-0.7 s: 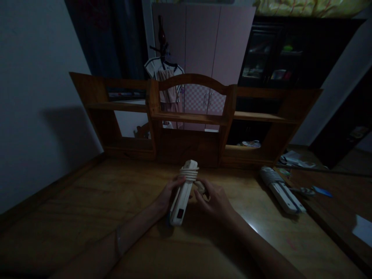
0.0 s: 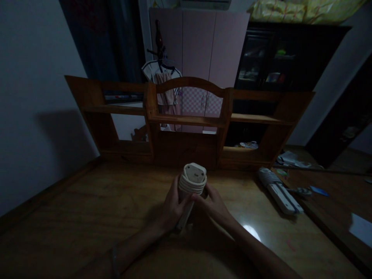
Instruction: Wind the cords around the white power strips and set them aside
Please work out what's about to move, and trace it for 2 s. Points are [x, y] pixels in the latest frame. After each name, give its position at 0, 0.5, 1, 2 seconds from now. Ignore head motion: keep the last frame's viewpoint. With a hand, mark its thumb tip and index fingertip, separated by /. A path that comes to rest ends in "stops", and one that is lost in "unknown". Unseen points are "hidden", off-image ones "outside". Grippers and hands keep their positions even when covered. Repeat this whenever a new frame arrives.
cream-white power strip with cord: [189, 194] [214, 186] [239, 187] [241, 185]
left hand: [192, 193]/[183, 173] [190, 187]/[196, 179] [189, 185]/[195, 184] [189, 186]/[194, 185]
right hand: [194, 194]/[194, 180] [220, 170]/[218, 180] [241, 171]/[245, 181] [243, 169]/[244, 169]

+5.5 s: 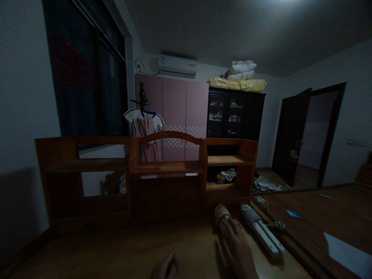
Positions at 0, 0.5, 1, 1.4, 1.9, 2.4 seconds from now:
cream-white power strip with cord: [224, 223] [223, 230] [179, 243] [182, 249] [181, 250] [179, 255]
right hand: [224, 239]/[223, 221] [229, 232]/[228, 221] [193, 243]/[187, 231] [191, 254]/[187, 235] [189, 261]/[187, 235] [193, 269]/[184, 239]

